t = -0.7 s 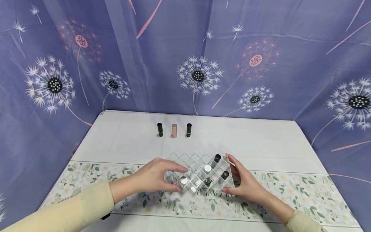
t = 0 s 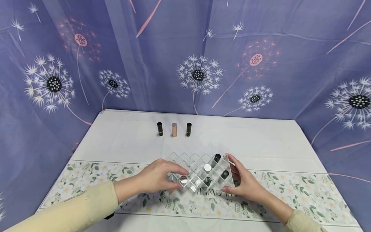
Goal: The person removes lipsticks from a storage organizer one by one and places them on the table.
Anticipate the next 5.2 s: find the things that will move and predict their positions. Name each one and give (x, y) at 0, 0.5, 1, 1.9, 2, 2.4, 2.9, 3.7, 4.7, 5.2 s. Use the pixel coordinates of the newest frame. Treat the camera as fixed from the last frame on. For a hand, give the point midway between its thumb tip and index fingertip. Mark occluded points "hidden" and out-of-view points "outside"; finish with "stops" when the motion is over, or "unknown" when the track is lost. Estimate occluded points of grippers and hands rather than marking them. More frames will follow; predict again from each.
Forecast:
pink and pale blue lipstick with shiny top: (184, 181) (184, 181) (184, 180) (187, 165) (187, 160) (193, 142) (200, 133) stops
left hand: (187, 180) (187, 181) (187, 181) (190, 160) (191, 155) (197, 137) (205, 127) (207, 124) (204, 127) (204, 127)

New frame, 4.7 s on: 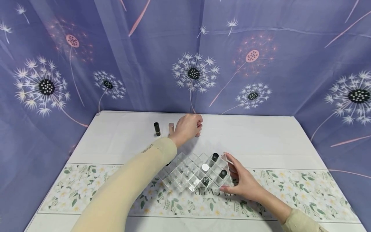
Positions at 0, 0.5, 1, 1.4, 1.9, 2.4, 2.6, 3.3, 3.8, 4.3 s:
left hand: (202, 126) (202, 126) (202, 125) (204, 121) (184, 129) (171, 143) (168, 147) (163, 163) (166, 170) (170, 172)

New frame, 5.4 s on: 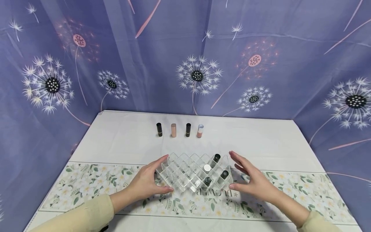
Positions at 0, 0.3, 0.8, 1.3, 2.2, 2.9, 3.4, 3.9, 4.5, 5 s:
silver lipstick: (207, 169) (207, 169) (207, 169) (207, 169) (206, 169) (207, 165) (210, 152) (213, 135) (212, 131) (211, 131)
right hand: (232, 168) (227, 162) (214, 162) (208, 167) (208, 170) (209, 164) (214, 147) (216, 130) (214, 126) (214, 126)

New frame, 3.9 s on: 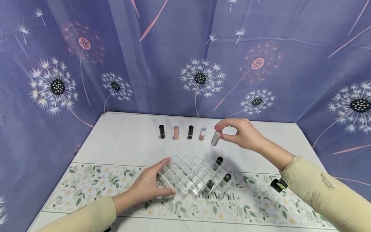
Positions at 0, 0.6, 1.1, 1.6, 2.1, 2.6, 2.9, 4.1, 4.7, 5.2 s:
right hand: (219, 133) (217, 128) (217, 128) (216, 129) (216, 129) (216, 129) (216, 128) (218, 145) (213, 164) (210, 178)

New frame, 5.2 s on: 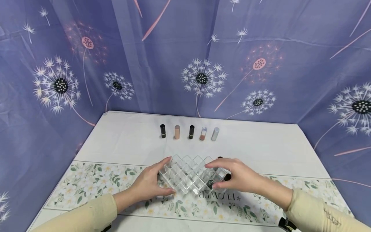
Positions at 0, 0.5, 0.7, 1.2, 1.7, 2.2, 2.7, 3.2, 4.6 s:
black lipstick with emblem on top: (210, 184) (210, 184) (210, 184) (210, 184) (211, 181) (211, 174) (215, 155) (224, 145) (232, 132)
right hand: (211, 177) (210, 182) (210, 184) (210, 184) (212, 179) (213, 168) (219, 150) (227, 139) (235, 127)

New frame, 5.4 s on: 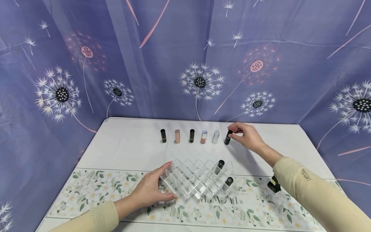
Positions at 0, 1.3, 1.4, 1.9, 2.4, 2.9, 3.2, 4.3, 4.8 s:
right hand: (231, 132) (231, 133) (232, 133) (232, 136) (227, 144) (224, 155) (223, 159) stops

